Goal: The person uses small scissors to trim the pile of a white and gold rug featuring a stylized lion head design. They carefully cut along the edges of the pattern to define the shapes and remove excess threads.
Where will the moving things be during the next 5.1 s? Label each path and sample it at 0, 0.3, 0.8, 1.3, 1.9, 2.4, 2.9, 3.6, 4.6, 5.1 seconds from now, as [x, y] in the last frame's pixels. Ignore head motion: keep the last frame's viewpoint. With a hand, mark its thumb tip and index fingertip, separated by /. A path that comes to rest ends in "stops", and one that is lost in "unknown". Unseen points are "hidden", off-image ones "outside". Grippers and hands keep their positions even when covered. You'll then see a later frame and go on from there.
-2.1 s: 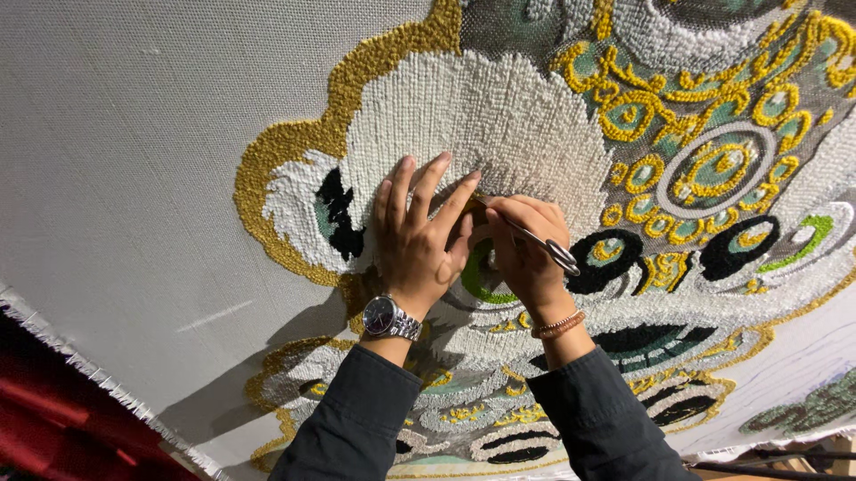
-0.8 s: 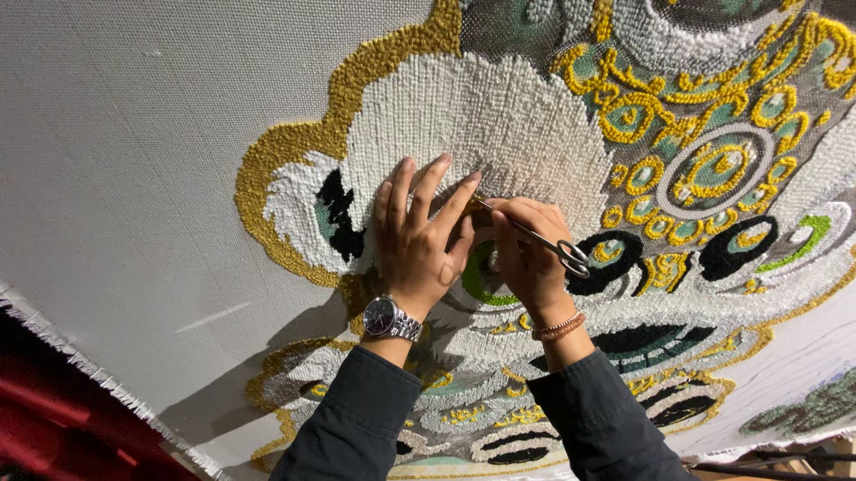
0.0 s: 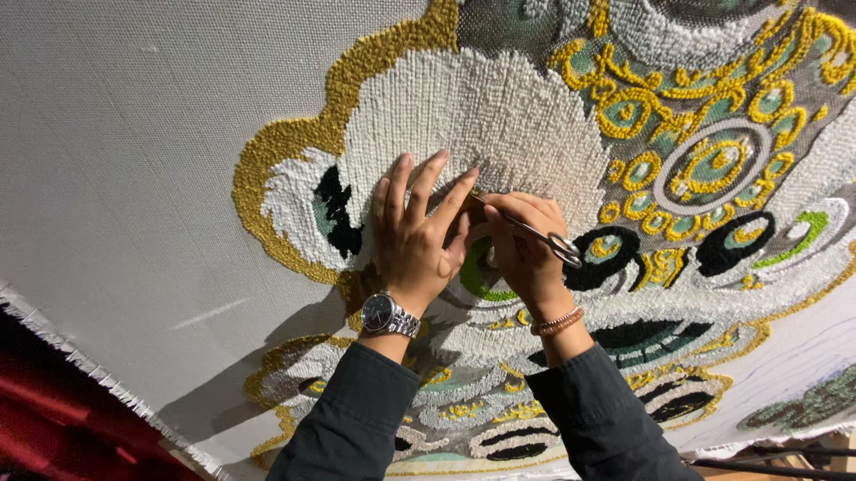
small metal scissors: [530, 230] [536, 233] [530, 232] [543, 236] [539, 234] [574, 233] [558, 250] [522, 235] stops
left hand: [467, 215]/[473, 176] [468, 216]/[474, 177] [465, 213]/[474, 174] [469, 214]/[472, 177] [476, 209]/[478, 173] [491, 209]/[480, 177] [479, 240]/[468, 184] [462, 228]/[463, 174] stops
right hand: [492, 211]/[494, 203] [496, 212]/[496, 205] [490, 211]/[493, 202] [510, 213]/[510, 206] [499, 212]/[501, 203] [544, 218]/[541, 211] [525, 244]/[530, 229] [489, 224]/[489, 211] [491, 224]/[492, 211] [483, 219]/[485, 209]

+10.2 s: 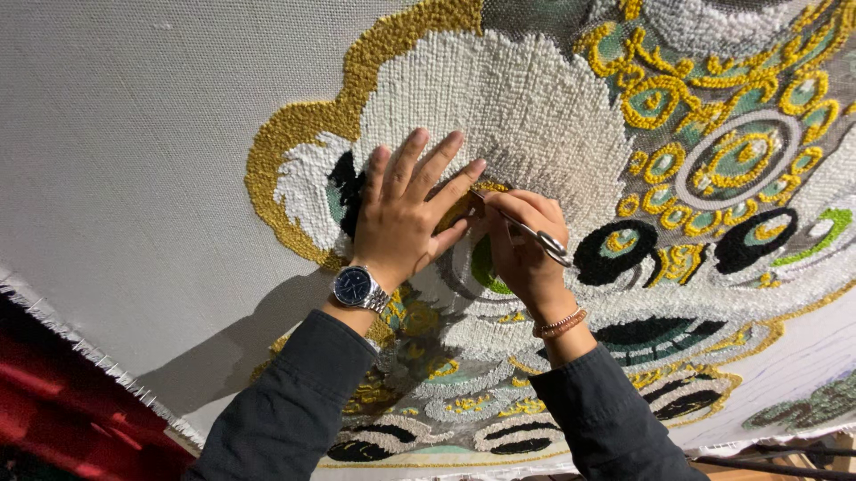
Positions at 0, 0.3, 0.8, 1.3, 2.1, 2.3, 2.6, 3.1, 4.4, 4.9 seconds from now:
small metal scissors: [524, 227] [538, 233] [535, 231] [545, 234] [551, 235] [545, 229] [543, 227] [536, 223] [539, 224] [549, 226]
right hand: [491, 212]/[494, 200] [500, 215]/[506, 206] [499, 212]/[501, 203] [509, 212]/[513, 203] [517, 216]/[525, 204] [512, 212]/[515, 201] [507, 205]/[510, 198] [504, 204]/[508, 196] [507, 206]/[511, 197] [510, 206]/[516, 194]

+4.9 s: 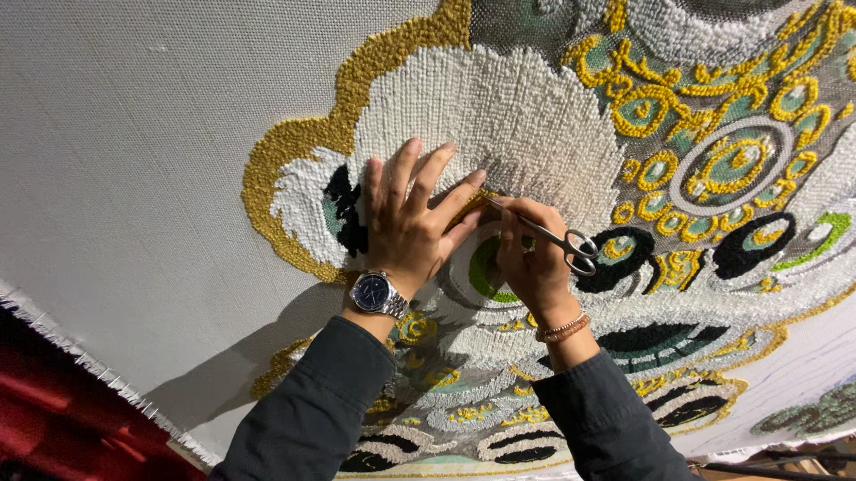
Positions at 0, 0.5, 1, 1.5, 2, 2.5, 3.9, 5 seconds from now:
small metal scissors: [543, 232] [541, 233] [530, 232] [538, 244] [526, 241] [532, 245] [515, 238] [524, 237]
left hand: [477, 213]/[480, 176] [477, 214]/[480, 177] [475, 216]/[478, 178] [478, 217]/[477, 177] [469, 221]/[461, 179] [463, 230]/[453, 179] [452, 213]/[449, 180] [448, 211]/[449, 182]
right hand: [505, 214]/[510, 202] [505, 220]/[507, 207] [497, 213]/[500, 205] [501, 221]/[505, 213] [489, 224]/[489, 216] [491, 222]/[492, 214] [477, 221]/[480, 214] [485, 221]/[488, 212]

